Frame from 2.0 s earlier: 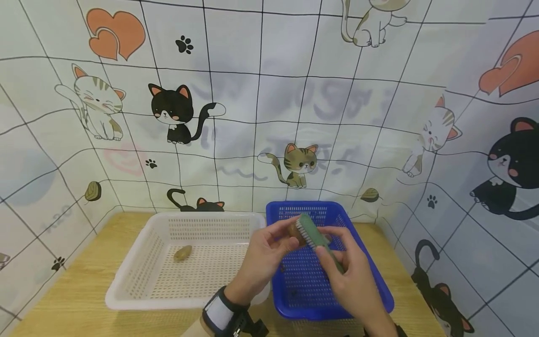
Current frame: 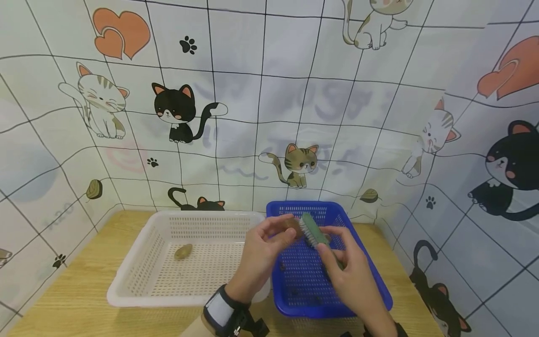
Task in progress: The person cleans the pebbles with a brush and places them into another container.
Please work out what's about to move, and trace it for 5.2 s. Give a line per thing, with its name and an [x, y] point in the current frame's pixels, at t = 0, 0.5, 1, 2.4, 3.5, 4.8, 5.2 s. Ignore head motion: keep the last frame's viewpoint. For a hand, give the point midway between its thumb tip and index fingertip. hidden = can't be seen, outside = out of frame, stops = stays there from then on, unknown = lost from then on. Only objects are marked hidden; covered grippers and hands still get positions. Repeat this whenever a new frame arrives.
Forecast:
left hand: [298, 223] [298, 223] [299, 224] [297, 229] [299, 226] [303, 233] [301, 229]

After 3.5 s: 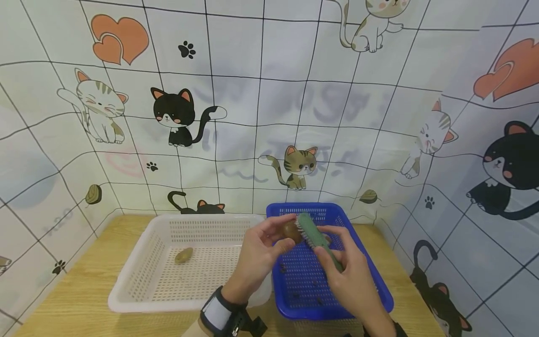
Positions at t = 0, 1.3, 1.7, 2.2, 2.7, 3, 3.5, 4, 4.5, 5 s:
left hand: [299, 228] [304, 235] [302, 231] [305, 235] [306, 234] [307, 237] [304, 232] [307, 236] [302, 230] [305, 235]
right hand: [318, 238] [316, 236] [319, 244] [319, 237] [315, 248] [314, 242] [321, 244] [314, 244] [319, 245] [320, 240]

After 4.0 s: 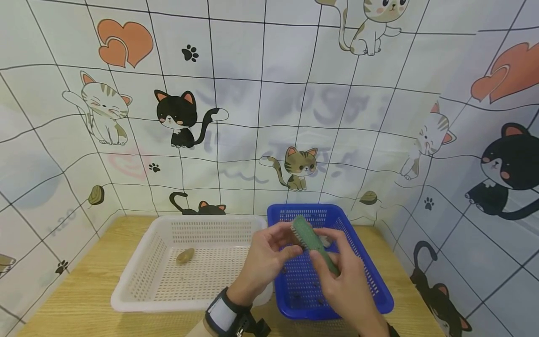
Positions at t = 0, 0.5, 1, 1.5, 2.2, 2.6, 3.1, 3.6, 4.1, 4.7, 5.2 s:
green scrub brush: [313, 243] [318, 246] [319, 240] [313, 249] [314, 251] [330, 240] [333, 239] [331, 240] [337, 237] [338, 230] [339, 230]
reddish-brown round pebble: [296, 240] [293, 233] [299, 239] [293, 240] [295, 236] [296, 234] [290, 228] [266, 230] [238, 238] [222, 244] [213, 249]
left hand: [308, 235] [302, 229] [306, 235] [305, 233] [310, 238] [304, 229] [294, 221] [275, 228] [250, 239] [228, 253] [216, 257]
right hand: [315, 243] [319, 245] [321, 239] [314, 246] [317, 248] [331, 237] [335, 235] [335, 237] [340, 236] [342, 230] [343, 229]

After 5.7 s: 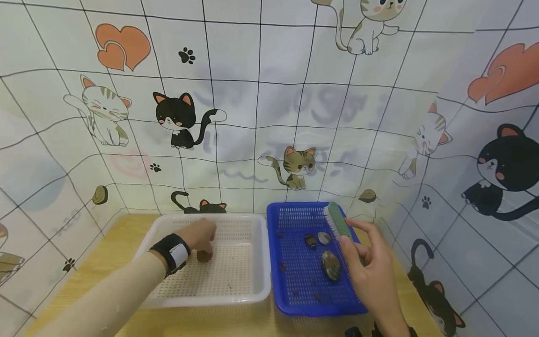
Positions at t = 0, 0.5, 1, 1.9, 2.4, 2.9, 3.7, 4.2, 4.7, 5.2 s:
green scrub brush: [344, 229] [348, 229] [358, 227] [365, 225] [365, 226] [363, 224] [361, 226] [352, 228] [335, 234] [332, 235]
large dark green striped pebble: [331, 265] [331, 265] [331, 265] [337, 271] [333, 258] [329, 246] [321, 233] [310, 229] [309, 235] [310, 240]
left hand: [215, 248] [285, 233] [336, 254] [344, 269] [344, 272] [335, 259] [326, 230] [317, 225] [312, 229] [312, 235]
right hand: [345, 229] [353, 227] [362, 225] [370, 224] [369, 224] [368, 223] [365, 223] [357, 227] [338, 233] [335, 233]

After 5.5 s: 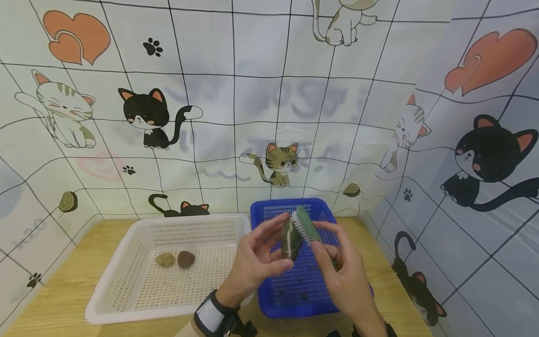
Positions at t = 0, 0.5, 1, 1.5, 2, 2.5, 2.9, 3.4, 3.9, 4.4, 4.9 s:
green scrub brush: [312, 235] [301, 244] [306, 240] [300, 241] [307, 240] [294, 242] [296, 243] [296, 235] [292, 247] [295, 237] [285, 255]
large dark green striped pebble: [291, 240] [282, 236] [281, 232] [285, 240] [284, 237] [274, 231] [276, 232] [280, 242] [267, 231] [275, 240] [270, 229]
left hand: [292, 236] [286, 231] [284, 229] [288, 234] [287, 234] [279, 227] [278, 224] [283, 235] [271, 225] [277, 232] [275, 229]
right hand: [316, 232] [304, 241] [309, 238] [303, 239] [310, 241] [297, 244] [299, 245] [297, 237] [295, 250] [298, 239] [288, 255]

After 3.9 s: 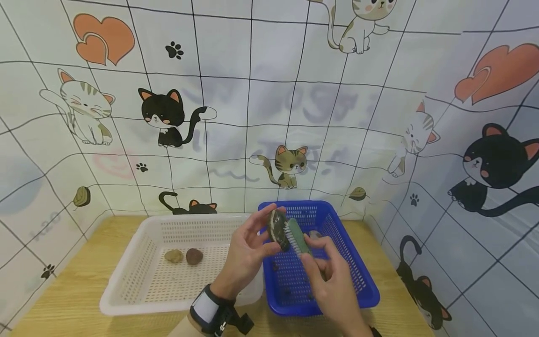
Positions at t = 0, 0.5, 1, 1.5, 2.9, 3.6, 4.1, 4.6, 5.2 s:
green scrub brush: [302, 246] [306, 236] [296, 254] [308, 241] [301, 251] [309, 241] [301, 243] [310, 239] [307, 236]
large dark green striped pebble: [279, 229] [287, 238] [281, 228] [288, 238] [279, 229] [289, 236] [289, 241] [291, 238] [294, 243]
left hand: [282, 223] [289, 230] [287, 228] [290, 231] [285, 225] [293, 232] [298, 235] [294, 232] [299, 236]
right hand: [305, 249] [308, 238] [299, 253] [310, 243] [303, 251] [311, 241] [304, 243] [311, 239] [310, 236]

